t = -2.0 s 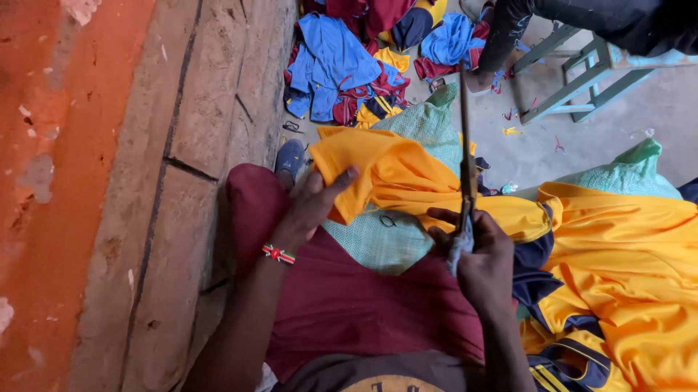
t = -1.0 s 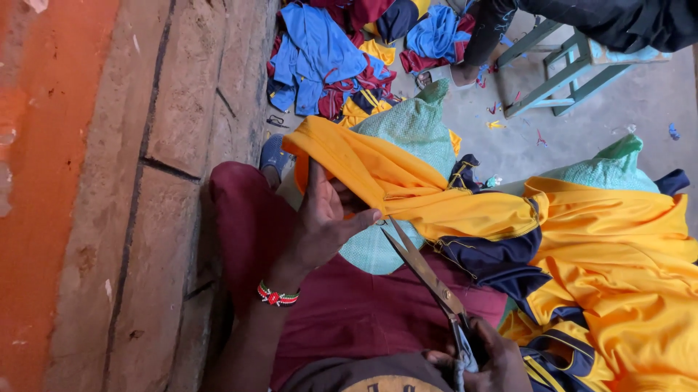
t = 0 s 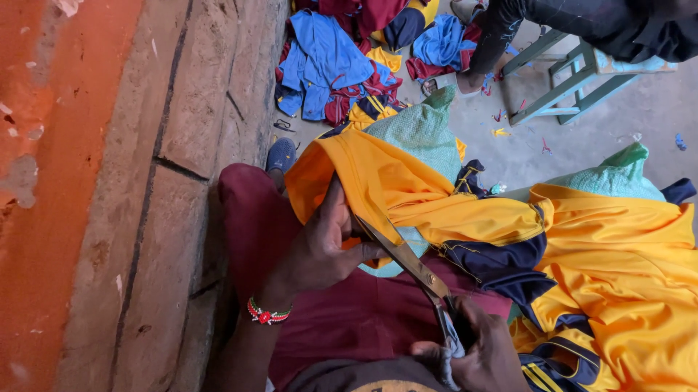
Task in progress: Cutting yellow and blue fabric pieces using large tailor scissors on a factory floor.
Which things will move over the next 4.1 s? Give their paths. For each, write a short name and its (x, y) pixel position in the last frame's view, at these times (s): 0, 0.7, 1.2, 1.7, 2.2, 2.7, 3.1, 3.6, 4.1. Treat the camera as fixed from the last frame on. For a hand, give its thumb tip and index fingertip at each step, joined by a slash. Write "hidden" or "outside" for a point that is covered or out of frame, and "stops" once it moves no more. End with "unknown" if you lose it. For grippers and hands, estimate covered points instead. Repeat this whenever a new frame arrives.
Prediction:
large tailor scissors: (430, 281) (423, 278) (421, 286) (417, 286) (421, 292) (420, 293) (422, 294) (418, 292) (419, 288)
left hand: (388, 244)/(362, 159) (388, 259)/(359, 173) (393, 261)/(385, 205) (392, 277)/(382, 232) (371, 257)/(361, 204) (390, 279)/(384, 231) (385, 265)/(384, 217) (386, 275)/(380, 218) (387, 278)/(380, 231)
right hand: (406, 345)/(434, 320) (404, 345)/(445, 336) (398, 352)/(419, 320) (395, 357)/(414, 321) (403, 368)/(423, 335) (407, 365)/(434, 355) (399, 373)/(425, 342) (399, 370)/(420, 339) (400, 358)/(421, 331)

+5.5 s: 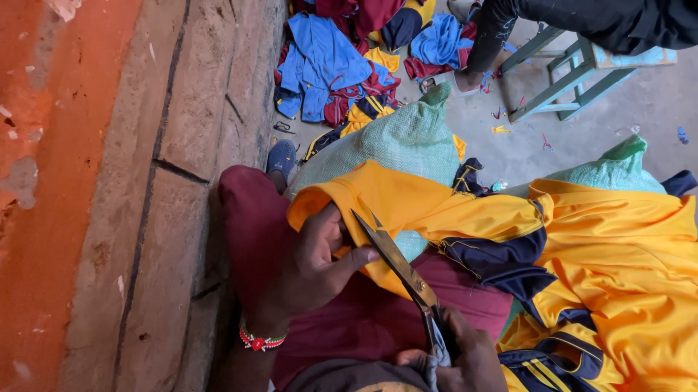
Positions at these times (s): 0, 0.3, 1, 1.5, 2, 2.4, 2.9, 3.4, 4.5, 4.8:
left hand: (375, 250)/(372, 197) (383, 258)/(382, 224) (373, 250)/(372, 193) (384, 262)/(386, 222) (383, 261)/(381, 235) (382, 258)/(380, 205) (378, 256)/(372, 190) (365, 228)/(355, 171) (382, 250)/(359, 187) (386, 249)/(375, 183)
right hand: (397, 361)/(426, 337) (398, 356)/(422, 334) (395, 370)/(437, 352) (393, 362)/(421, 341) (398, 355)/(424, 337) (386, 361)/(428, 345) (396, 366)/(429, 344) (421, 332)/(430, 334) (391, 369)/(437, 351) (400, 366)/(427, 348)

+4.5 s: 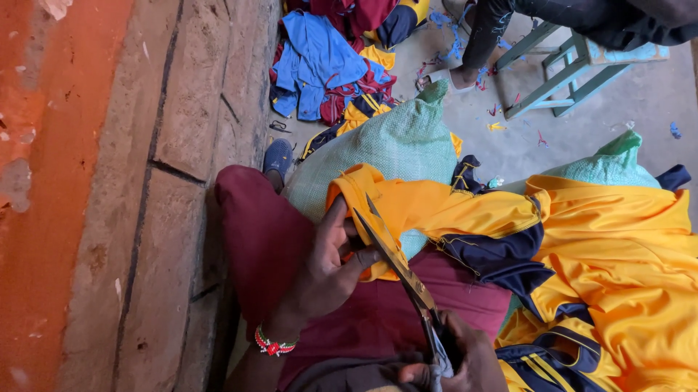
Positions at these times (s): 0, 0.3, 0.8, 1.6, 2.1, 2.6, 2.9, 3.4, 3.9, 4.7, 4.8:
large tailor scissors: (418, 291) (418, 290) (417, 281) (482, 254) (540, 276) (585, 286) (614, 293) (563, 231) (475, 221) (430, 203) (430, 202)
yellow and navy jersey: (436, 209) (437, 209) (437, 209) (430, 250) (462, 244) (559, 172) (513, 212) (536, 203) (520, 220) (505, 216) (508, 214)
left hand: (381, 250)/(357, 186) (385, 249)/(374, 182) (384, 258)/(385, 217) (443, 344)/(472, 329) (469, 122)/(473, 123) (389, 101)/(375, 106) (400, 164)/(378, 175) (456, 79)/(425, 110) (425, 117)/(413, 112) (400, 152)/(403, 135) (394, 143)/(401, 139)
right hand: (390, 368)/(437, 349) (400, 365)/(427, 347) (392, 358)/(418, 324) (450, 292)/(429, 277) (491, 333)/(504, 318) unknown

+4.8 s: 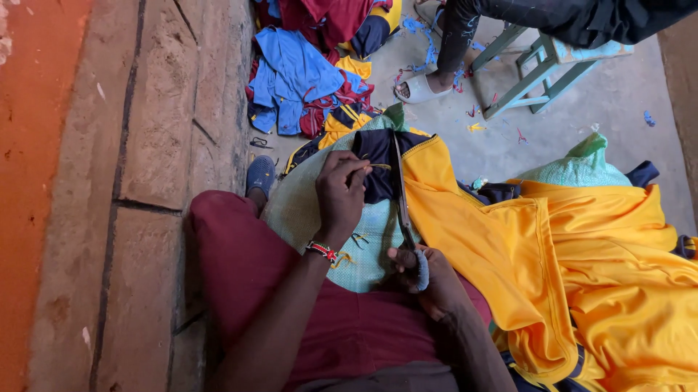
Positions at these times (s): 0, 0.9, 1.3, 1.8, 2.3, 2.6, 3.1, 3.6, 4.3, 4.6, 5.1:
large tailor scissors: (405, 221) (419, 240) (392, 252) (393, 249) (396, 254) (397, 256) (405, 268) (398, 265) (389, 270) (386, 268) (376, 262)
left hand: (364, 166)/(370, 162) (365, 164)/(367, 161) (350, 162)/(356, 164) (349, 170)/(360, 162) (360, 164)/(364, 167) (353, 164)/(360, 164) (352, 167)/(358, 171) (358, 181)/(362, 171) (345, 171)/(351, 180) (349, 175)/(354, 185) (348, 185)/(357, 190)
right hand: (392, 254)/(399, 264) (402, 274)/(414, 284) (403, 284)/(412, 307) (406, 274)/(403, 294) (406, 280)/(409, 298) (408, 287)/(416, 307) (426, 309)/(421, 319) (417, 297)/(410, 305) (413, 302)/(406, 319) (416, 293)/(409, 315) (395, 289)/(387, 307)

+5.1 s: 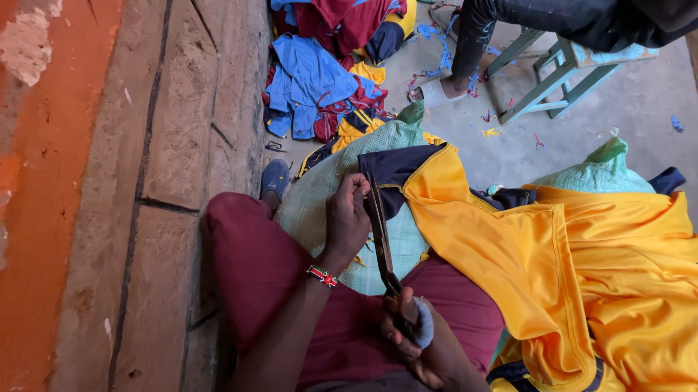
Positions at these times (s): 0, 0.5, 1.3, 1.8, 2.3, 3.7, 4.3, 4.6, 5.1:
large tailor scissors: (385, 264) (419, 271) (411, 264) (408, 267) (408, 267) (398, 279) (392, 273) (392, 269) (400, 279)
left hand: (358, 187)/(367, 192) (330, 172)/(334, 178) (379, 190)/(368, 173) (345, 191)/(353, 182) (366, 194)/(363, 190) (357, 188)/(360, 194) (355, 187)/(361, 192) (361, 193)/(368, 200) (362, 197)/(369, 201)
right hand: (404, 291)/(395, 309) (440, 303)/(432, 327) (427, 298)/(417, 319) (424, 297)/(420, 324) (424, 297)/(417, 322) (432, 310)/(418, 335) (427, 303)/(412, 328) (419, 299)/(403, 323) (430, 314)/(418, 337)

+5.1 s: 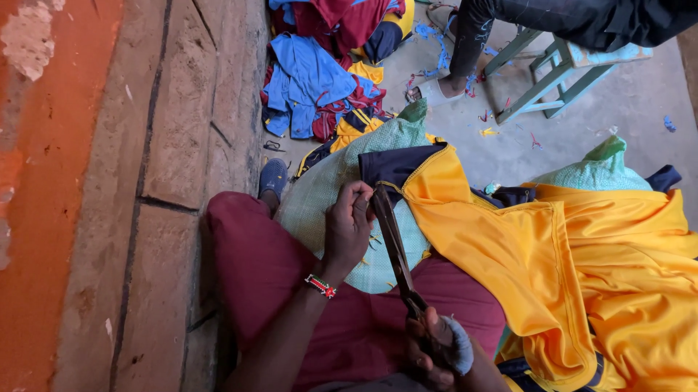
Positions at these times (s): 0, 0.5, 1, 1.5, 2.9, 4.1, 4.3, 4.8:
large tailor scissors: (402, 277) (400, 267) (413, 262) (410, 263) (410, 256) (408, 255) (413, 270) (406, 276)
left hand: (365, 194)/(372, 199) (371, 201)/(379, 204) (354, 187)/(362, 195) (323, 162)/(321, 132) (356, 183)/(363, 191) (368, 189)/(368, 195) (364, 187)/(368, 194) (362, 192)/(365, 189)
right hand: (433, 311)/(422, 334) (422, 299)/(414, 322) (424, 303)/(431, 326) (424, 300)/(428, 336) (416, 278)/(422, 304) (418, 281)/(420, 307) (438, 308)/(435, 325) (440, 313)/(431, 332)

